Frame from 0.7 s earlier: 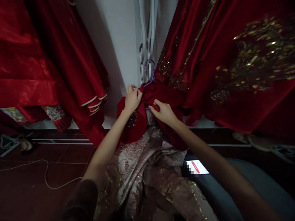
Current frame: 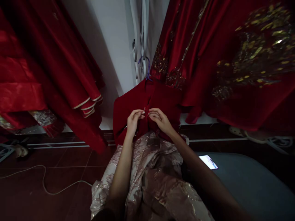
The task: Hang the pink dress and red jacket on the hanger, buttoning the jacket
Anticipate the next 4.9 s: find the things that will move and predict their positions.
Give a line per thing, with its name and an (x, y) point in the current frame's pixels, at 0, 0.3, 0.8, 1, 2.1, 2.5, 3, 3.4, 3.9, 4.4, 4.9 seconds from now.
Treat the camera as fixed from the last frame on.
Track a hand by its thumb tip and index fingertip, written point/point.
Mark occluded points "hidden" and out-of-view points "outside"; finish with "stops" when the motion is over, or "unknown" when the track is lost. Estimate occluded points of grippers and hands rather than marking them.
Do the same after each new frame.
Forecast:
left hand: (140, 112)/(143, 113) (147, 117)/(145, 115) (150, 118)/(149, 116) (149, 118)/(150, 116) (147, 116)/(150, 112) (145, 118)/(145, 113) (143, 124)/(145, 124) (127, 120)/(128, 118) (128, 120)/(131, 118) (132, 120)/(131, 118) (132, 121)/(131, 119)
right hand: (150, 117)/(150, 112) (151, 116)/(150, 111) (153, 116)/(149, 111) (153, 116)/(148, 111) (154, 126)/(150, 106) (167, 119)/(167, 111) (150, 129)/(146, 123) (143, 122)/(140, 118) (135, 119)/(133, 117) stops

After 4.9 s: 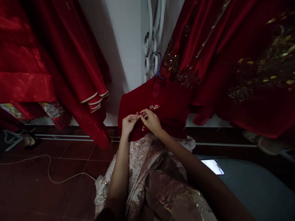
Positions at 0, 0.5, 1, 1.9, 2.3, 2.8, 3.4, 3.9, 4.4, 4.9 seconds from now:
left hand: (138, 119)/(138, 117) (145, 133)/(142, 129) (145, 133)/(148, 130) (147, 130)/(146, 131) (143, 131)/(143, 129) (148, 134)/(146, 130) (150, 132)/(147, 129) (151, 131)/(147, 131) (145, 120)/(145, 120) (141, 118)/(143, 117)
right hand: (142, 117)/(140, 114) (163, 126)/(161, 126) (158, 129)/(161, 127) (149, 127)/(150, 128) (154, 126)/(154, 124) (155, 130)/(154, 129) (153, 130)/(152, 128) (153, 130)/(152, 128) (159, 132)/(157, 130) (158, 135)/(156, 133)

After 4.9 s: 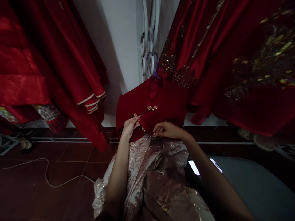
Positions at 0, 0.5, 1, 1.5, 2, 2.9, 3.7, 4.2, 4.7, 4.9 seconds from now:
red jacket with jeweled buttons: (152, 106) (155, 107) (158, 108) (158, 109) (160, 110) (156, 97) (155, 103) (128, 128) stops
pink brocade dress: (150, 171) (150, 171) (150, 171) (150, 171) (150, 171) (150, 171) (150, 171) (162, 166) (154, 163) (153, 164)
left hand: (139, 118)/(140, 117) (153, 112)/(152, 109) (157, 107)/(156, 106) (157, 107)/(156, 108) (156, 106)/(156, 103) (129, 104)/(123, 91) unknown
right hand: (156, 136)/(154, 134) (166, 140)/(163, 138) (170, 141)/(169, 138) (170, 141)/(168, 138) (161, 110)/(158, 105) (171, 96)/(175, 97) (189, 92)/(191, 100) (191, 94)/(192, 92) (201, 99)/(200, 99) (193, 113)/(190, 113)

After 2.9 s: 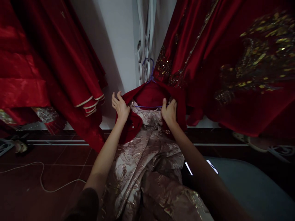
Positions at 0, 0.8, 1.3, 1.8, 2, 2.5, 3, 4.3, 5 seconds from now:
red jacket with jeweled buttons: (148, 99) (148, 106) (124, 128) stops
pink brocade dress: (147, 166) (147, 166) (148, 160) (146, 160) (146, 162) stops
purple wire hanger: (151, 81) (151, 81) (151, 81) (151, 81) (151, 81) (151, 94) (146, 95) (153, 93) (153, 92)
right hand: (165, 99)/(169, 99) (181, 95)/(185, 102) (184, 97)/(186, 95) (194, 102)/(193, 102) (187, 115)/(184, 115) (184, 111)/(183, 112) (186, 108)/(186, 109) (180, 88)/(183, 89) (178, 89)/(181, 91)

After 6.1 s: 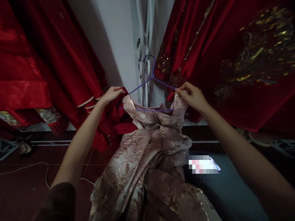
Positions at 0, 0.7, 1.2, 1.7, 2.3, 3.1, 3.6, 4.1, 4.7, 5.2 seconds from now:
red jacket with jeweled buttons: (116, 117) (129, 111) (127, 113) (133, 109) (139, 107) (146, 102) (151, 105) (151, 106) (149, 105) (150, 104)
pink brocade dress: (149, 161) (148, 170) stops
purple wire hanger: (153, 91) (151, 78) stops
left hand: (126, 91)/(126, 93) (143, 78)/(139, 86) (139, 82)/(139, 87) (135, 93)/(136, 96) (138, 99)/(136, 97) (137, 97)/(136, 97) (153, 111)/(153, 110) (152, 111)/(151, 107) (154, 113)/(152, 111) (152, 113)/(152, 112)
right hand: (176, 91)/(180, 92) (152, 89)/(155, 93) (144, 97)/(141, 103) unknown

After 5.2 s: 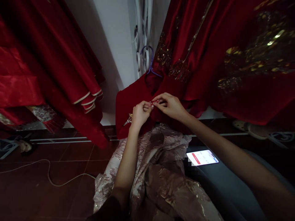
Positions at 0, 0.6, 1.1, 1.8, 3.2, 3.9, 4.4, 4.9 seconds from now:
left hand: (152, 108)/(152, 107) (154, 109)/(153, 107) (152, 109)/(152, 107) (152, 111)/(154, 110) (155, 110)/(156, 109) (155, 109)/(155, 108) (171, 124)/(170, 121) (151, 108)/(152, 108)
right hand: (155, 105)/(153, 102) (154, 105)/(152, 102) (154, 106)/(152, 104) (155, 108)/(151, 105) (155, 109)/(155, 100) (172, 116)/(175, 116) (175, 112)/(174, 113) (169, 121)/(168, 115)

